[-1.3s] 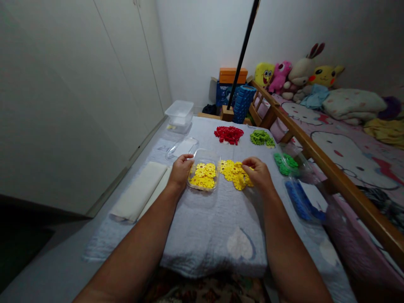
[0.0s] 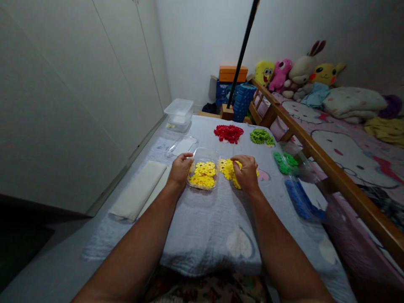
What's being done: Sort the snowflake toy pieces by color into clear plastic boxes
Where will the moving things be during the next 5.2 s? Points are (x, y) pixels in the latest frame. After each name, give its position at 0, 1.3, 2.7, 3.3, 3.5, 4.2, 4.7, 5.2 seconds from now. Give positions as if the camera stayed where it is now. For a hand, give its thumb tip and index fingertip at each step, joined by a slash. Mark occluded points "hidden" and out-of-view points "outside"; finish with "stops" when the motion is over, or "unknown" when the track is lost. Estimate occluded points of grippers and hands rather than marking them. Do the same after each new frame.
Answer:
yellow snowflake piece: hidden hidden hidden hidden (227, 175) (211, 172) hidden hidden
right hand: (235, 163)/(229, 161) (221, 167)/(220, 169) (229, 172)/(228, 168) (228, 178)/(230, 175) (229, 174)/(230, 175) (215, 170)/(212, 170) (233, 165)/(228, 162) (228, 174)/(228, 169)

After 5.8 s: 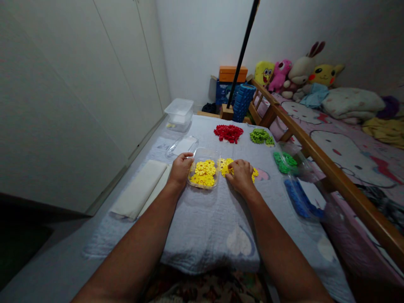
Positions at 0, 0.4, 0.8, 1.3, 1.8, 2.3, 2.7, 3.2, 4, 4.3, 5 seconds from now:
yellow snowflake piece: hidden (227, 166) (212, 168) hidden hidden hidden hidden hidden hidden hidden hidden
yellow snowflake piece: hidden hidden hidden hidden hidden (229, 166) (220, 163) (212, 165) hidden hidden hidden
yellow snowflake piece: hidden hidden hidden hidden hidden hidden hidden hidden hidden (224, 167) (217, 162)
right hand: (228, 173)/(228, 169) (231, 165)/(231, 167) (217, 168)/(216, 169) (219, 166)/(216, 166) (228, 170)/(228, 166) (232, 165)/(231, 166) (224, 164)/(222, 166) (217, 167)/(214, 168) (224, 170)/(222, 165) (227, 169)/(225, 167) (222, 163)/(220, 165)

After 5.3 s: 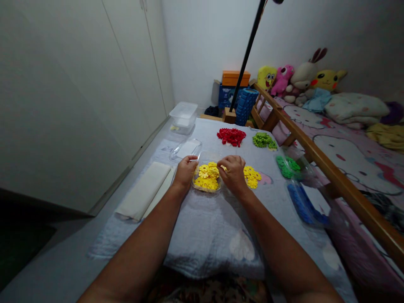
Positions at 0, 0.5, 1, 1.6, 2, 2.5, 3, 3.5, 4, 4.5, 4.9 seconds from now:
yellow snowflake piece: hidden hidden hidden hidden hidden (233, 172) (216, 168) hidden hidden hidden hidden
right hand: (219, 166)/(216, 168) (222, 164)/(218, 164) (238, 172)/(239, 167) (232, 172)/(233, 169) (231, 173)/(230, 168) (236, 170)/(237, 171) (220, 166)/(221, 167) (227, 164)/(222, 163) (224, 172)/(223, 168) (229, 166)/(227, 168) (231, 162)/(227, 163)

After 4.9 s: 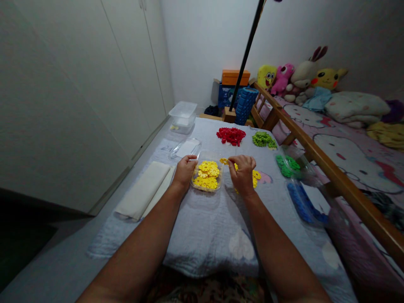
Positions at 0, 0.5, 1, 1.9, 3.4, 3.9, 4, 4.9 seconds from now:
yellow snowflake piece: (223, 161) (214, 165) hidden hidden hidden hidden hidden hidden
right hand: (230, 161)/(226, 162) (219, 166)/(216, 167) (241, 163)/(238, 160) (230, 170)/(231, 168) (228, 165)/(224, 161) (238, 169)/(238, 167) stops

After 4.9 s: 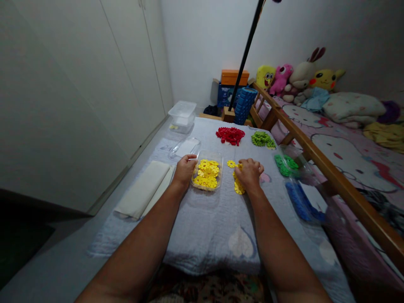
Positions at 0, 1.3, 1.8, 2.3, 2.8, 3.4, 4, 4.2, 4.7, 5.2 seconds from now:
yellow snowflake piece: hidden (238, 167) (219, 166) (210, 170) hidden hidden hidden hidden hidden hidden
yellow snowflake piece: (231, 164) (231, 164) hidden hidden hidden hidden (229, 165) (228, 165) (227, 158) (211, 166)
right hand: (238, 167)/(238, 164) (240, 164)/(236, 165) (222, 165)/(221, 165) (212, 169)/(211, 170) (214, 169)/(210, 167) (214, 172)/(207, 167) (230, 167)/(226, 167) (230, 166)/(227, 169) (234, 157)/(230, 160) (215, 166)/(211, 168)

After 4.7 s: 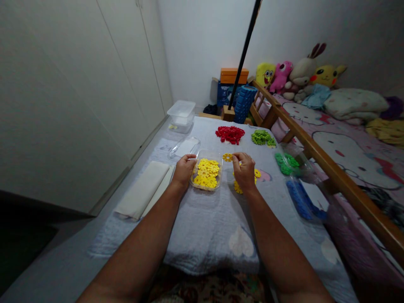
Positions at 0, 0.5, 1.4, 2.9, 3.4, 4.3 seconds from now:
yellow snowflake piece: (227, 157) (211, 166) hidden hidden hidden hidden
yellow snowflake piece: hidden hidden hidden hidden (257, 172) (212, 163)
right hand: (234, 156)/(229, 159) (215, 166)/(211, 167) (247, 165)/(244, 164) (246, 161)/(241, 159) (259, 174)/(254, 170) (217, 163)/(215, 162)

